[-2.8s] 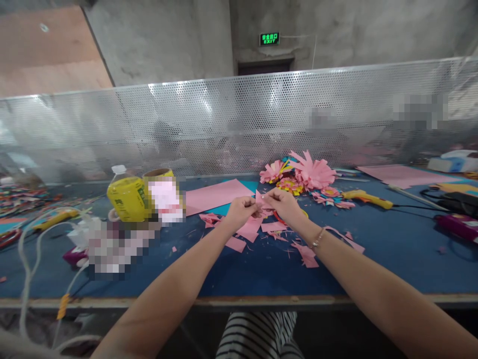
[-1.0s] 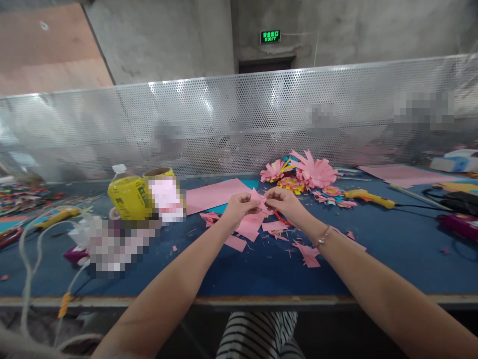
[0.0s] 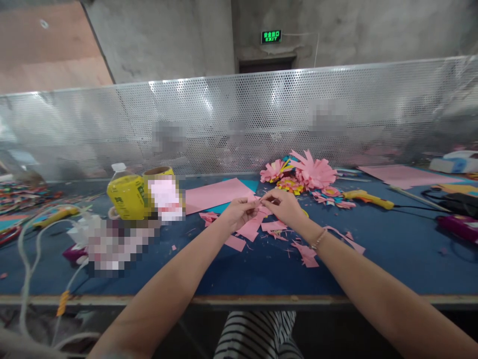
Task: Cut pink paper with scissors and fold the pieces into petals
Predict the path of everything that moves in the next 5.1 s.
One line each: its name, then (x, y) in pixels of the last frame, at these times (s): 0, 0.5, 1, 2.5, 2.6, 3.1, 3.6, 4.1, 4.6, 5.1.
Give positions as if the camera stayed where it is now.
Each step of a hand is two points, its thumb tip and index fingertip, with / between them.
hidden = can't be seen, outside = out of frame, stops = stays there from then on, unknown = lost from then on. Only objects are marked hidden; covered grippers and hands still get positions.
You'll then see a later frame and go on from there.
left hand: (261, 203)/(257, 204) (259, 201)/(256, 201) (258, 200)/(258, 199) (259, 200)/(260, 199) (257, 197)/(257, 198) (257, 194)/(255, 197) (257, 195)/(255, 198) (259, 196)/(256, 200) (259, 196)/(255, 199) (263, 202)/(258, 201)

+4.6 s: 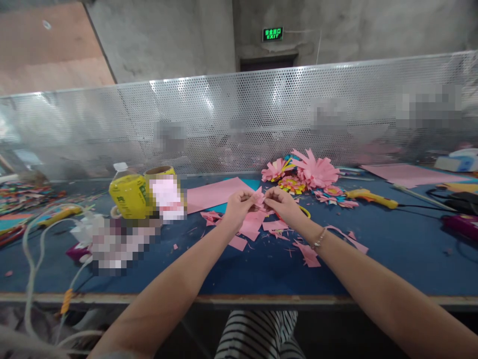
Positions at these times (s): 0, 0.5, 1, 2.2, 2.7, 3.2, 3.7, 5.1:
right hand: (265, 201)/(266, 199) (267, 202)/(266, 201) (268, 202)/(265, 203) (267, 206)/(258, 204) (265, 205)/(262, 205) (261, 201)/(267, 211) stops

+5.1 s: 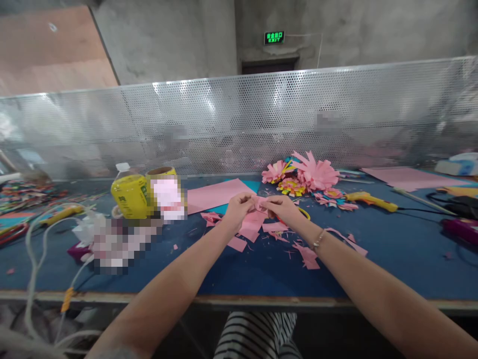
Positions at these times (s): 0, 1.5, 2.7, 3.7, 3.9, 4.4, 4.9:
right hand: (262, 203)/(266, 210) (269, 202)/(263, 203) (263, 205)/(258, 205) (262, 199)/(264, 204) (262, 200)/(265, 204) (263, 199)/(265, 202) (264, 198)/(266, 191)

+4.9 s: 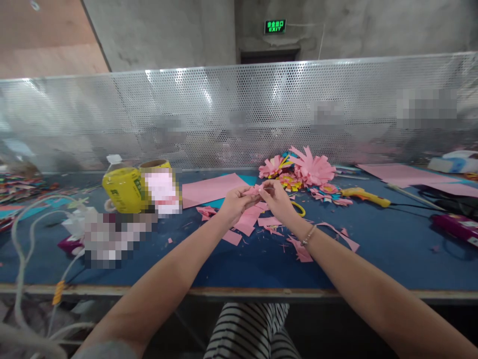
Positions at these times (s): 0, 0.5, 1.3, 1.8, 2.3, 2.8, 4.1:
left hand: (260, 196)/(258, 191) (258, 198)/(258, 193) (255, 192)/(256, 193) (253, 193)/(256, 195) (255, 193)/(256, 192) (256, 191)/(256, 192) (258, 191)/(250, 179)

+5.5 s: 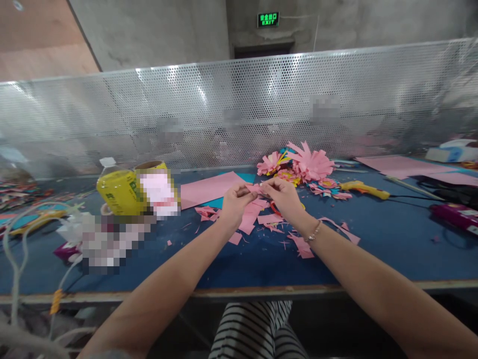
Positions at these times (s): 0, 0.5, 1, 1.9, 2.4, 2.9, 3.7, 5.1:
small folded pink paper petal: (255, 189) (255, 189) (255, 187) (255, 188) (256, 188) (254, 187) (254, 189) (207, 211)
small pink paper square: (254, 208) (254, 208) (254, 208) (254, 208) (254, 208) (254, 208) (254, 208) (241, 201)
left hand: (258, 194)/(254, 186) (254, 189)/(249, 194) (256, 190)/(253, 191) (256, 192)/(250, 196) (250, 188)/(250, 191) (254, 190)/(247, 196) (253, 188)/(251, 191) (208, 205)/(211, 206)
right hand: (263, 185)/(262, 190) (256, 192)/(256, 185) (258, 191)/(259, 185) (256, 192)/(257, 188) (257, 190)/(258, 189) (257, 188)/(255, 191) (257, 193)/(258, 192) (256, 204)/(252, 193)

